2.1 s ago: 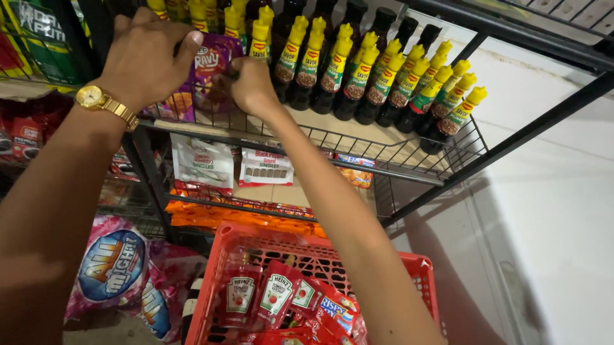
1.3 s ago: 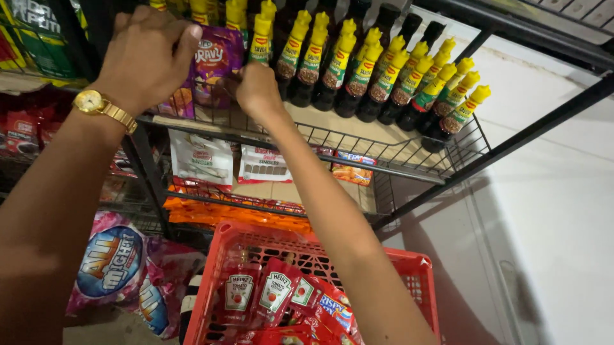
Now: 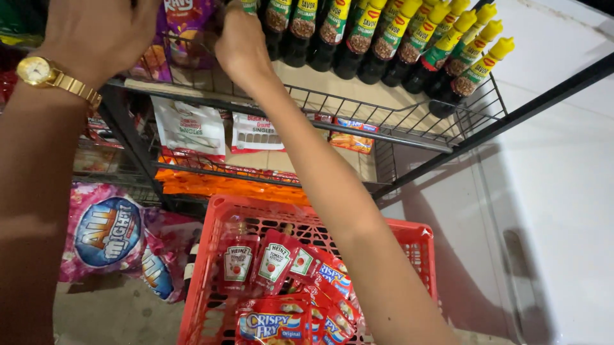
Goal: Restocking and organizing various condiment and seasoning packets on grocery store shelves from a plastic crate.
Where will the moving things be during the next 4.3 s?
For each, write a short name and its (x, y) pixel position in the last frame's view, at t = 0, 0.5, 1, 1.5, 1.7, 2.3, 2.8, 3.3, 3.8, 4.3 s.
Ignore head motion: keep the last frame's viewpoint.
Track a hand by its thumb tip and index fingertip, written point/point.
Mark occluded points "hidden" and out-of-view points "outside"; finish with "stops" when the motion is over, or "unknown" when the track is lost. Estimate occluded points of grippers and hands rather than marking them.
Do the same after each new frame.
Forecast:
purple gravy pouch: (190, 29) (204, 58) stops
red Heinz ketchup pouch: (237, 263) (237, 263) (237, 263) (237, 263) (237, 263) (237, 263) (235, 282) (248, 283) (288, 262) (300, 277)
bunch of red Crispy Fry packets: (333, 323) (333, 323) (333, 323) (333, 323) (329, 326) (339, 312) (337, 331) stops
right hand: (214, 35)/(226, 20) (239, 50)/(236, 39) (316, 213)/(320, 209) (338, 293)/(342, 285) (311, 317)/(309, 298) (349, 296)/(339, 273) (332, 268)/(332, 257) (330, 268)/(328, 259) (313, 284)/(313, 253) (312, 298)/(305, 279)

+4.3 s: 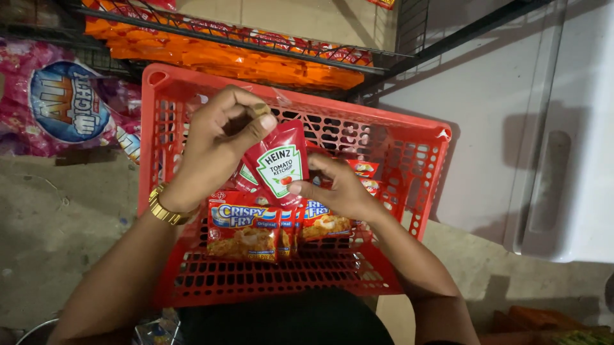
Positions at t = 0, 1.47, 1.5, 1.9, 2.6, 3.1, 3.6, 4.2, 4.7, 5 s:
red Heinz ketchup pouch: (279, 166) (292, 155) (292, 154) (314, 136) (286, 141) (294, 112) hidden outside outside hidden
left hand: (272, 121)/(266, 112) (270, 123)/(269, 127) (268, 122)/(269, 126) (289, 153)/(288, 131) (285, 154)/(295, 137) (274, 136)/(284, 92) unknown
right hand: (293, 190)/(286, 167) (300, 185)/(292, 171) (301, 185)/(292, 171) (311, 167)/(306, 157) (321, 161)/(322, 126) (316, 104)/(314, 91) unknown

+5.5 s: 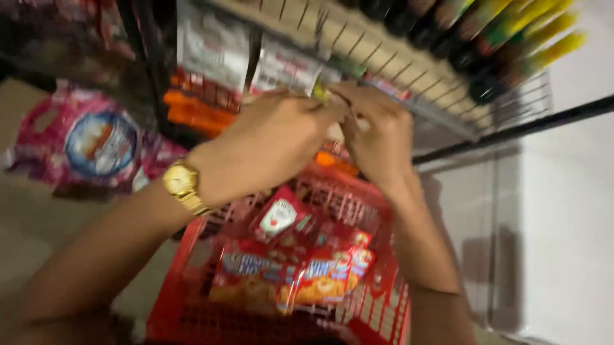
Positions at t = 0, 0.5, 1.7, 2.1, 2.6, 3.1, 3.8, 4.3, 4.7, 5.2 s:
red Heinz ketchup pouch: (278, 217) (282, 223) (296, 225) (298, 228) (321, 208) (316, 222) (304, 216) (312, 212) (310, 203) (339, 25)
left hand: (308, 134)/(325, 116) (273, 209)/(275, 209) (283, 224)/(285, 202) (288, 222)/(288, 221) (317, 196)/(313, 192) (324, 202)/(325, 197) (307, 186)/(305, 193) (318, 214)/(317, 202) (305, 197)/(308, 189) (313, 18)/(324, 8)
right hand: (337, 106)/(334, 84) (321, 211)/(315, 193) (311, 213)/(306, 203) (307, 230)/(308, 205) (310, 233)/(308, 218) (307, 228)/(306, 218) (295, 239)/(295, 225) (308, 220)/(314, 208) (311, 203)/(315, 191) (344, 35)/(359, 14)

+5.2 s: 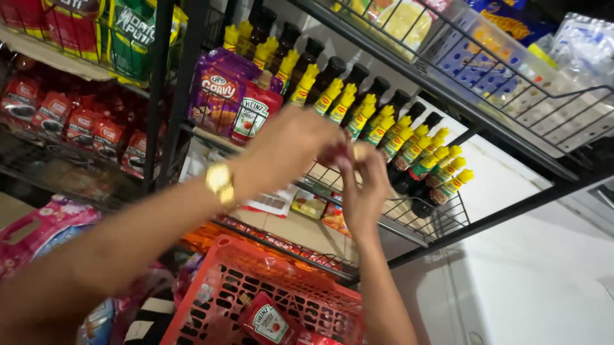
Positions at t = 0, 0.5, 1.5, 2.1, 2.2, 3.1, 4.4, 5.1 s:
red Heinz ketchup pouch: (338, 153) (291, 127) (273, 121) (286, 127) stops
red Heinz ketchup pouch: (269, 323) (269, 323) (269, 323) (269, 323) (269, 323) (273, 331) (274, 332) (276, 336)
left hand: (325, 149)/(330, 145) (283, 97)/(281, 99) (308, 152)/(314, 127) (325, 233)/(330, 218) (320, 268)/(325, 260) (260, 322)/(261, 322) (264, 324)/(266, 319) (271, 317)/(274, 316)
right hand: (338, 159)/(346, 149) (294, 129)/(296, 124) (307, 127)/(302, 123) (335, 208)/(328, 187) (338, 252)/(333, 235) (290, 337)/(288, 323) outside/(283, 316) outside/(283, 322)

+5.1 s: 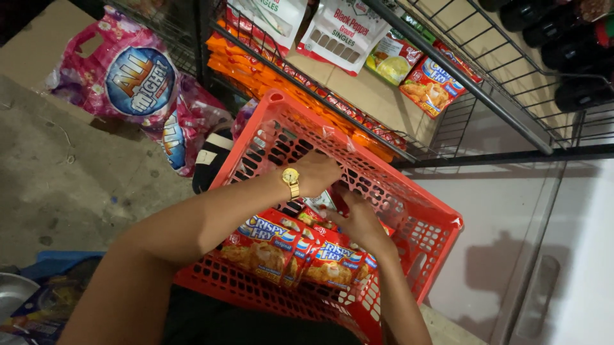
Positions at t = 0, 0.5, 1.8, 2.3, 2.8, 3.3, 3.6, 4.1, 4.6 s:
red Heinz ketchup pouch: (323, 200) (335, 199) (360, 195) (397, 185) outside outside outside outside outside
left hand: (320, 179)/(323, 179) (354, 184)/(338, 177) (364, 169)/(359, 173) (401, 152)/(399, 150) outside outside outside outside outside
right hand: (323, 211)/(332, 187) (334, 209)/(350, 201) (355, 207)/(359, 190) (377, 181)/(389, 157) outside outside outside outside outside

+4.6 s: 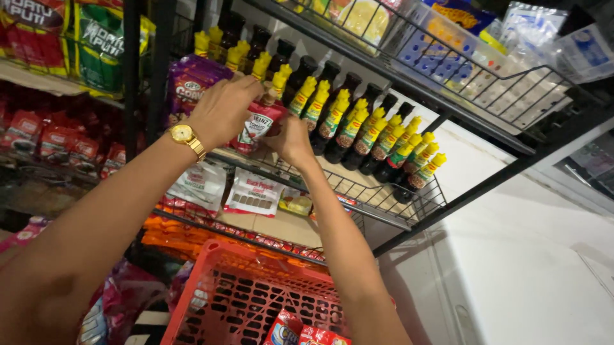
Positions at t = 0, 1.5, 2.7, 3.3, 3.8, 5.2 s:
red Crispy Fry packet: (321, 337) (321, 337) outside (325, 308) (327, 290) (319, 127)
left hand: (245, 112)/(256, 96) (318, 231)/(317, 229) (299, 343)/(289, 337) (313, 317)/(308, 304) (312, 293)/(308, 287) (294, 142)/(302, 118)
right hand: (261, 140)/(268, 133) (328, 224)/(326, 215) (323, 336)/(323, 335) (348, 311)/(350, 296) (343, 306)/(342, 298) (335, 138)/(334, 136)

